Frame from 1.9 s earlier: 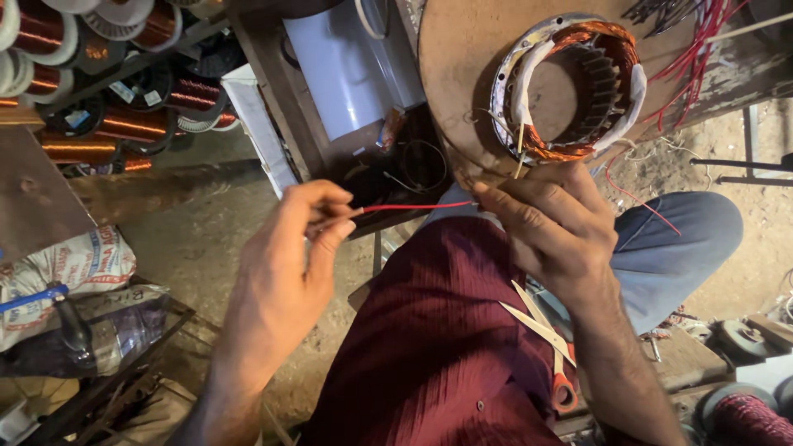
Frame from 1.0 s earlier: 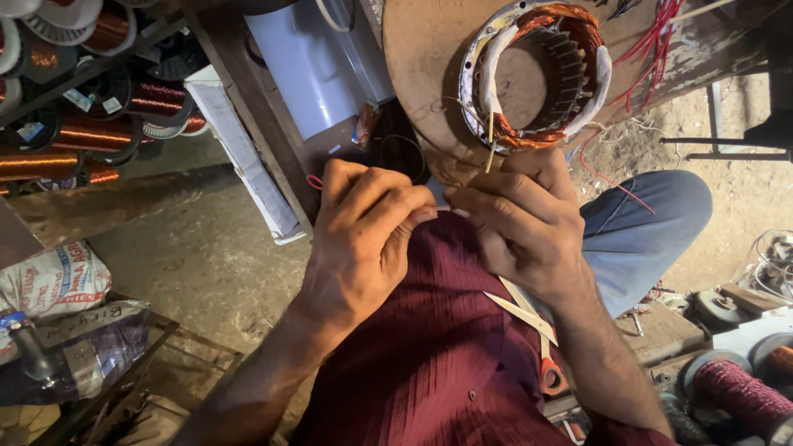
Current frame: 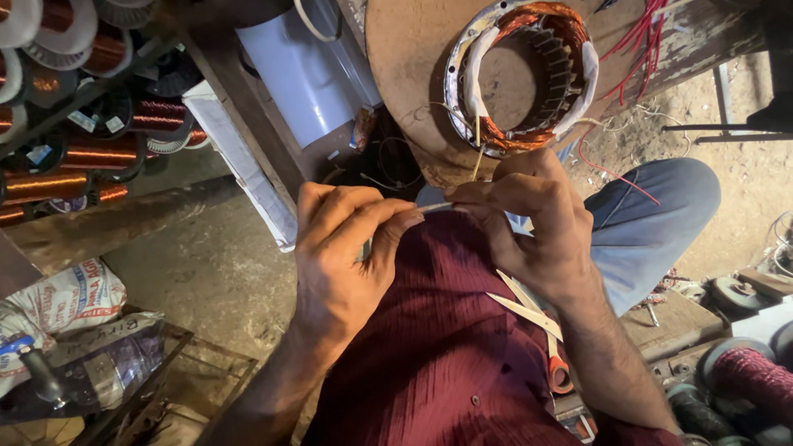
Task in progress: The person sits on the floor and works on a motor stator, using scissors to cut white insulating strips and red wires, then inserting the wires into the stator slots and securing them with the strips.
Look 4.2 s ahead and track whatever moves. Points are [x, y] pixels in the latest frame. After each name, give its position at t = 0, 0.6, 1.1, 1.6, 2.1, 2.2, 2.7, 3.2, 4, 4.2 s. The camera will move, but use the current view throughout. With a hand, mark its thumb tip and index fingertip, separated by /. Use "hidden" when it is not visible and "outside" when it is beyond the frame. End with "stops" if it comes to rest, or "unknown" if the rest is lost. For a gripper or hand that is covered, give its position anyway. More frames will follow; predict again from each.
copper-wound motor stator: [522, 78] [522, 78] [519, 92] [537, 76] [533, 70] [534, 71] [526, 66] [522, 70] [531, 57] [531, 58]
red lead wire: hidden hidden hidden [648, 136] [659, 125] [661, 122] [675, 108] hidden hidden hidden
white insulating sleeve: [435, 207] [440, 206] [524, 159] [609, 111] [597, 116] [594, 117] [581, 121] [536, 142] hidden hidden
left hand: [414, 210]/[403, 203] [429, 214]/[418, 197] [541, 219]/[567, 191] [551, 155]/[554, 129] [513, 146]/[506, 126] [513, 147]/[503, 125] [507, 148]/[530, 133] [515, 159]/[524, 130] [521, 142]/[523, 132] [522, 137]/[526, 125]
right hand: [482, 194]/[506, 186] [478, 195]/[495, 177] [584, 234]/[600, 205] [655, 98]/[654, 92] [636, 115]/[626, 115] [639, 122]/[621, 123] [594, 149]/[647, 134] [570, 150]/[562, 135] [575, 176]/[549, 136] [555, 167]/[540, 136]

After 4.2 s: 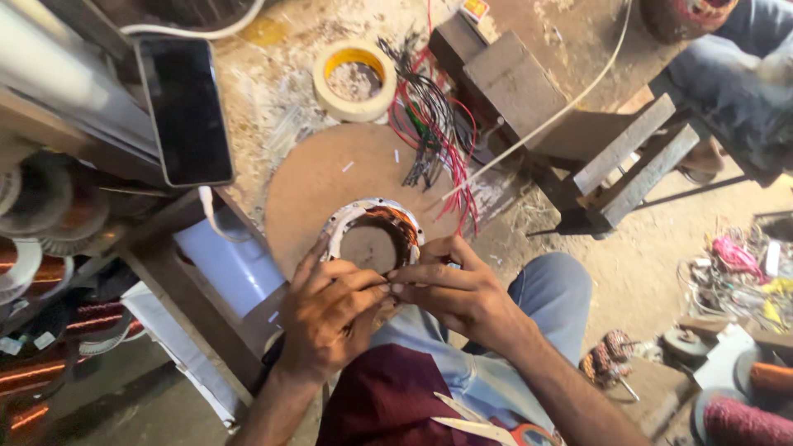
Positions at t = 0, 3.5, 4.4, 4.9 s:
red lead wire: hidden [394, 363] [227, 252] [244, 246]
left hand: [385, 295]/[382, 288] [344, 271]/[330, 282] [365, 235]/[372, 213] [375, 227]/[363, 198]
right hand: [417, 310]/[396, 292] [662, 251]/[686, 225] [456, 129]/[457, 122] [437, 55]/[445, 43]

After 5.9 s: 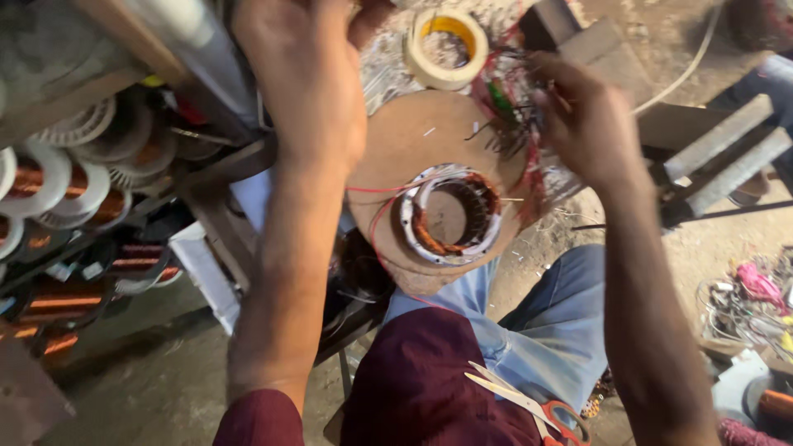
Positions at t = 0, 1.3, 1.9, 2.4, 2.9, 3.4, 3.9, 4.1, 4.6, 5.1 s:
black lead wire: hidden [387, 247] [456, 320] [564, 333] [598, 335] [586, 351] [552, 316] [546, 312] [582, 340] [607, 356]
white insulating sleeve: hidden [363, 102] [516, 224] [621, 309] [678, 324] [671, 335] [657, 335] [656, 337] [612, 326] [659, 339]
left hand: outside/[365, 2] [393, 257]/[399, 243] [454, 333]/[455, 317] [564, 344]/[564, 334] [646, 361]/[643, 346] [632, 369]/[629, 353] [625, 363]/[623, 347] [618, 362]/[617, 343] [637, 380]/[594, 321] [604, 364]/[600, 352]
right hand: [527, 79]/[526, 45] [376, 86]/[347, 81] [558, 266]/[583, 228] [612, 319]/[651, 294] [675, 338]/[719, 298] [667, 349]/[720, 307] [649, 347]/[703, 311] [645, 346]/[708, 317] [596, 341]/[646, 310] [653, 347]/[701, 323]

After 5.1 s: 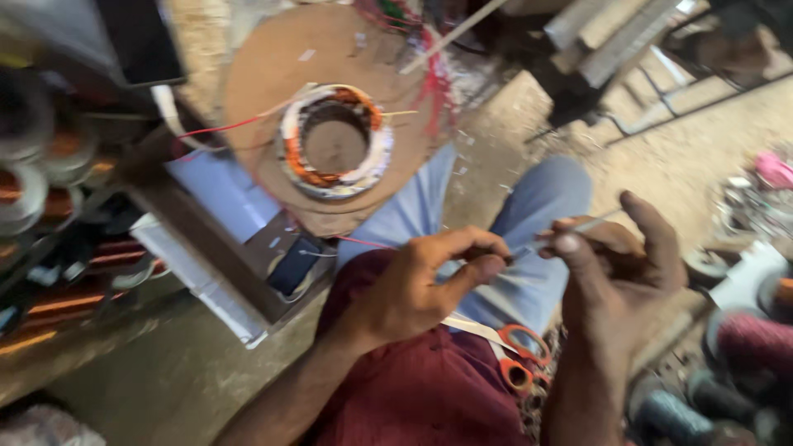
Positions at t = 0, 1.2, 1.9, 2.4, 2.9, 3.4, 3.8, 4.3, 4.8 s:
orange-handled scissors: [493, 337] [493, 337] [493, 337] [493, 337] [493, 337] [496, 339] [540, 325] [492, 277] [495, 274]
black lead wire: [511, 258] [484, 260] [470, 262] [462, 264] [474, 266] [482, 237] [480, 236] [458, 241] [449, 206]
white insulating sleeve: [570, 230] [519, 250] [492, 259] [476, 265] hidden hidden hidden hidden hidden
left hand: [495, 265]/[501, 255] [479, 258]/[479, 256] [465, 279]/[474, 253] [483, 272]/[480, 261] [475, 279]/[472, 273] [482, 247]/[480, 236] [478, 245]/[474, 235] [467, 255]/[460, 247] [475, 252]/[464, 250]
right hand: [563, 240]/[613, 205] [570, 236]/[578, 217] [522, 269]/[520, 261] [502, 260]/[502, 246] [490, 278]/[493, 256] [514, 386]/[520, 347] [508, 363]/[530, 348] [466, 323]/[506, 312] [489, 298]/[513, 304]

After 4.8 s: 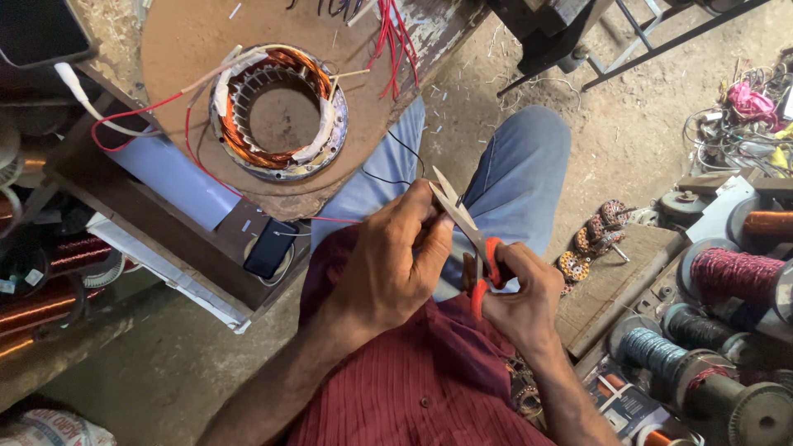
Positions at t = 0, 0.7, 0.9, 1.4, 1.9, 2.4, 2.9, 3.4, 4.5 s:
copper-wound motor stator: [279, 113] [279, 113] [279, 113] [279, 113] [279, 113] [279, 113] [267, 114] [254, 102] [264, 107]
orange-handled scissors: [473, 235] [503, 285] [485, 311] [471, 296] stops
black lead wire: [415, 171] [423, 231] [446, 228] [482, 253] [416, 229] hidden hidden hidden [155, 150]
left hand: [447, 218]/[435, 217] [445, 230]/[443, 222] [455, 230]/[454, 223] [467, 246]/[467, 240] [403, 216]/[397, 212] [266, 170]/[254, 158] [263, 174]/[258, 159] [301, 147]/[308, 114] [322, 152]/[326, 123]
right hand: [469, 261]/[493, 264] [503, 312]/[509, 297] [513, 338]/[501, 316] [501, 305]/[495, 264] [452, 241]/[448, 206] unknown

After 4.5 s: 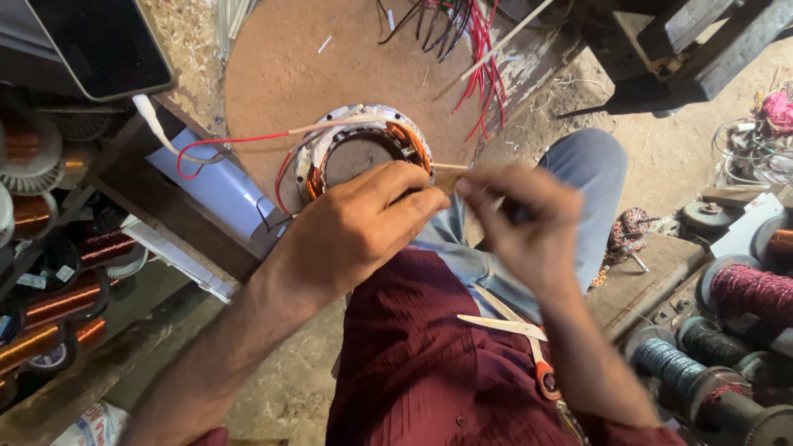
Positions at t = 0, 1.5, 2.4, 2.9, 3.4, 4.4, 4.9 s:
left hand: [430, 217]/[440, 191] [431, 222]/[439, 196] [437, 226]/[442, 201] [436, 232]/[443, 205] [434, 232]/[442, 209] [435, 235]/[443, 212] [433, 239]/[440, 214]
right hand: [454, 195]/[455, 183] [464, 224]/[457, 207] [457, 244]/[451, 225] [456, 241]/[452, 224] [455, 242]/[454, 227] [458, 243]/[456, 224] [462, 239]/[457, 220]

